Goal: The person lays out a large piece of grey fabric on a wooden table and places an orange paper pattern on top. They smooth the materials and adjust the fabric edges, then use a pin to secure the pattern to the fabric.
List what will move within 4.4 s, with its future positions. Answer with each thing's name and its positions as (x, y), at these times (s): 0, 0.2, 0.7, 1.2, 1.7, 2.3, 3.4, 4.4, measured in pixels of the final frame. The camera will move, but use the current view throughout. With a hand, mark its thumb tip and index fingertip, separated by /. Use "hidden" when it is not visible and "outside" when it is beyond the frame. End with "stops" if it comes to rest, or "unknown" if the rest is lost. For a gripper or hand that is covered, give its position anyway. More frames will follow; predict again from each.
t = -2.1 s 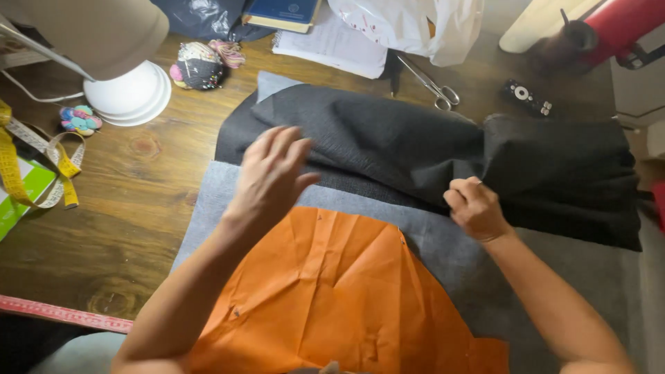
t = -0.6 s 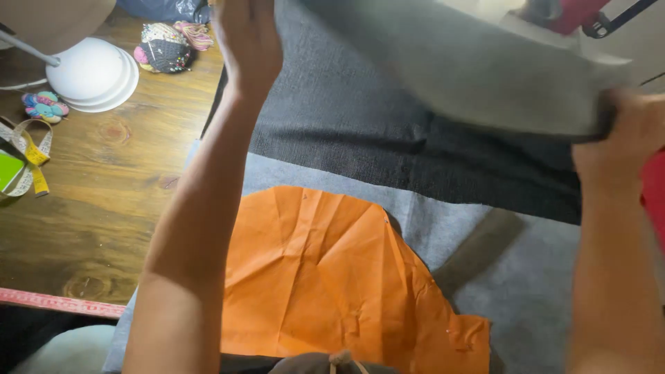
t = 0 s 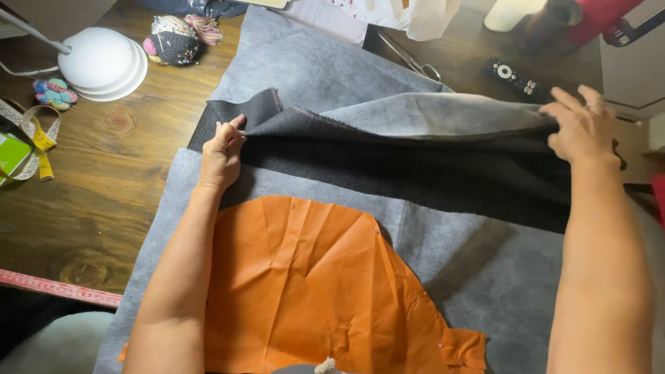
left hand: (241, 138)/(241, 139) (227, 136)/(229, 142) (232, 140)/(233, 137) (225, 144)/(225, 127) (224, 143)/(222, 121) (222, 142)/(218, 114) (313, 175)/(337, 162) (260, 151)/(267, 148)
right hand: (556, 139)/(541, 110) (546, 161)/(532, 141) unknown

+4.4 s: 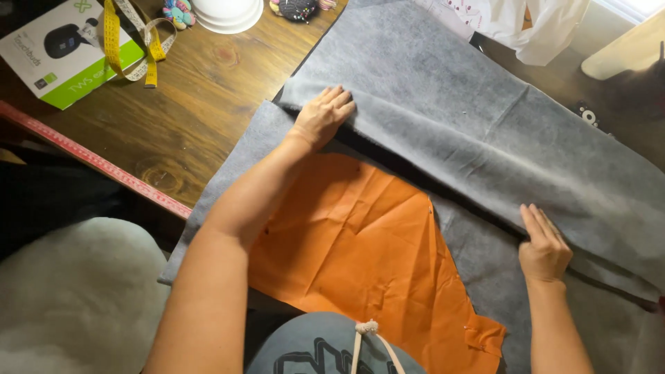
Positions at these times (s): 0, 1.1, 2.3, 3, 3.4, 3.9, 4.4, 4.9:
large grey fabric with black reverse: (452, 197) (452, 194) (462, 181) (472, 193) (472, 185) (478, 179) (471, 161) (482, 163)
orange paper pattern: (364, 249) (361, 230) (383, 208) (383, 208) (383, 213) (392, 198) stops
left hand: (343, 114)/(348, 113) (278, 161)/(253, 122) (235, 199)/(222, 182) (216, 211)/(204, 210) (267, 219)/(256, 185) (308, 245)/(307, 197) (313, 233)/(306, 188) (476, 155)/(495, 112)
right hand: (538, 239)/(519, 210) (443, 225)/(456, 202) (373, 286)/(406, 262) (419, 342)/(447, 338) (445, 314)/(457, 311) (475, 137)/(497, 108) (485, 56)/(496, 47) (585, 48)/(578, 44)

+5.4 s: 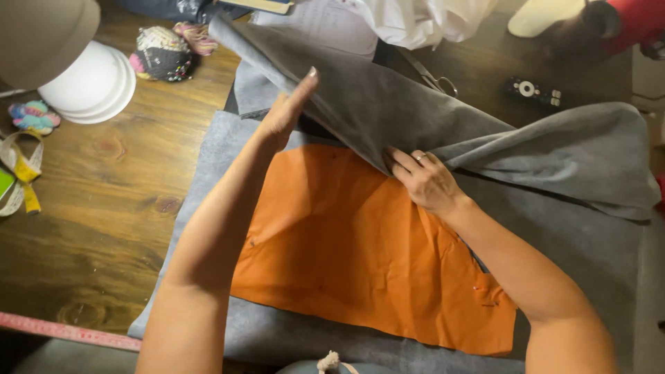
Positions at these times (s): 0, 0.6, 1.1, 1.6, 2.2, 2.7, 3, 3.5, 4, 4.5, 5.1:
large grey fabric with black reverse: (426, 156) (422, 183) (417, 169) (439, 198) (423, 218) (412, 227) (406, 222) (413, 242) (410, 233) (408, 233) (422, 167)
orange paper pattern: (359, 249) (359, 249) (359, 249) (354, 250) (347, 244) (348, 247) (348, 265) (340, 280) (341, 273) (353, 266) (353, 203)
left hand: (327, 88)/(314, 101) (264, 105)/(262, 101) (261, 95)/(253, 98) (244, 225)/(190, 192) (163, 286)/(143, 285) (176, 316)/(165, 280) outside/(192, 354) outside/(162, 363) (188, 314)/(165, 320) (196, 239)/(161, 233) (210, 98)/(199, 96)
right hand: (405, 172)/(397, 163) (638, 181)/(633, 171) (631, 205)/(646, 162) (465, 258)/(475, 229) (452, 243)/(465, 239) (450, 234)/(459, 236) (443, 208)/(453, 203) (466, 267)/(464, 258) (448, 267)/(443, 268) (437, 273)/(447, 277) (430, 203)/(442, 205)

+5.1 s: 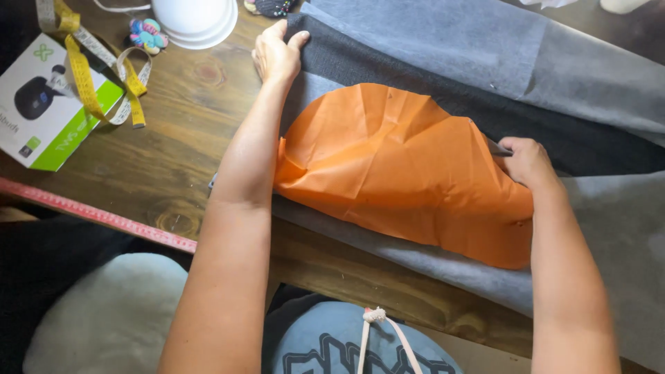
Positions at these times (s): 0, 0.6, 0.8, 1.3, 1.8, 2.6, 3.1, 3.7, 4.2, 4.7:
large grey fabric with black reverse: (499, 119) (506, 139) (515, 142) (528, 141) (509, 156) (479, 151) (552, 180) (517, 167) (521, 162) (528, 162)
orange paper pattern: (400, 166) (376, 172) (375, 167) (371, 153) (352, 171) (297, 164) stops
left hand: (303, 36)/(292, 33) (229, 176)/(229, 177) (234, 186)/(235, 178) (229, 168)/(227, 141) (206, 171)/(203, 142) (616, 177)/(636, 164) (622, 153)/(622, 126) (586, 117)/(571, 101) (554, 71)/(554, 76) (573, 92)/(578, 86)
right hand: (493, 161)/(504, 163) (592, 221)/(599, 204) (577, 310)/(596, 271) (589, 281)/(600, 284) (558, 356)/(565, 347) (607, 286)/(610, 283) outside outside outside outside

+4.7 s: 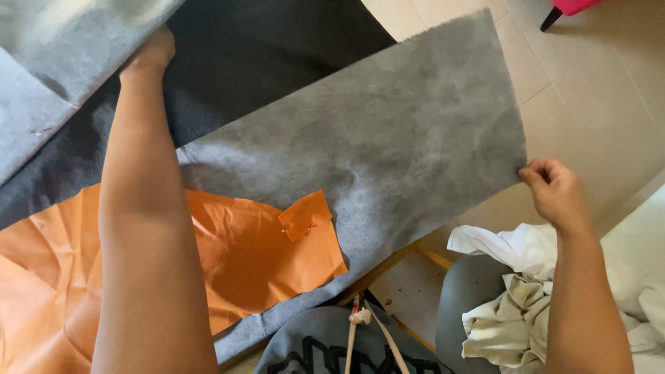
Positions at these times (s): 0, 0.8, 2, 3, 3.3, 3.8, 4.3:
large grey fabric with black reverse: (208, 135) (147, 174) (79, 211) (52, 260) (52, 268) (59, 267) (76, 260)
orange paper pattern: (130, 275) (204, 218) (211, 235) (172, 263) (166, 275) (169, 302) (164, 312)
left hand: (172, 20)/(175, 3) outside outside outside outside outside outside
right hand: (522, 169)/(525, 173) (325, 226)/(333, 200) (94, 251)/(78, 226) outside outside outside outside

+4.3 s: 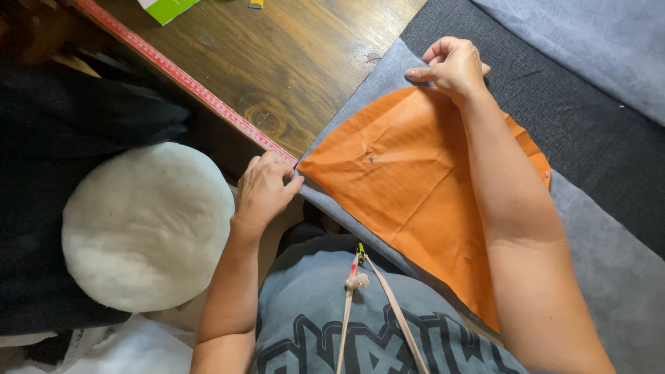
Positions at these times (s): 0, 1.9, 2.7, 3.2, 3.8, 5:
large grey fabric with black reverse: (572, 151) (601, 152) stops
orange paper pattern: (436, 187) (483, 140) (480, 146) (483, 157) (481, 164) (480, 165)
left hand: (301, 179)/(290, 183) (454, 206)/(480, 167) (370, 142)/(372, 126) (360, 119)/(352, 89) (339, 120)/(332, 84) (430, 249)/(454, 237)

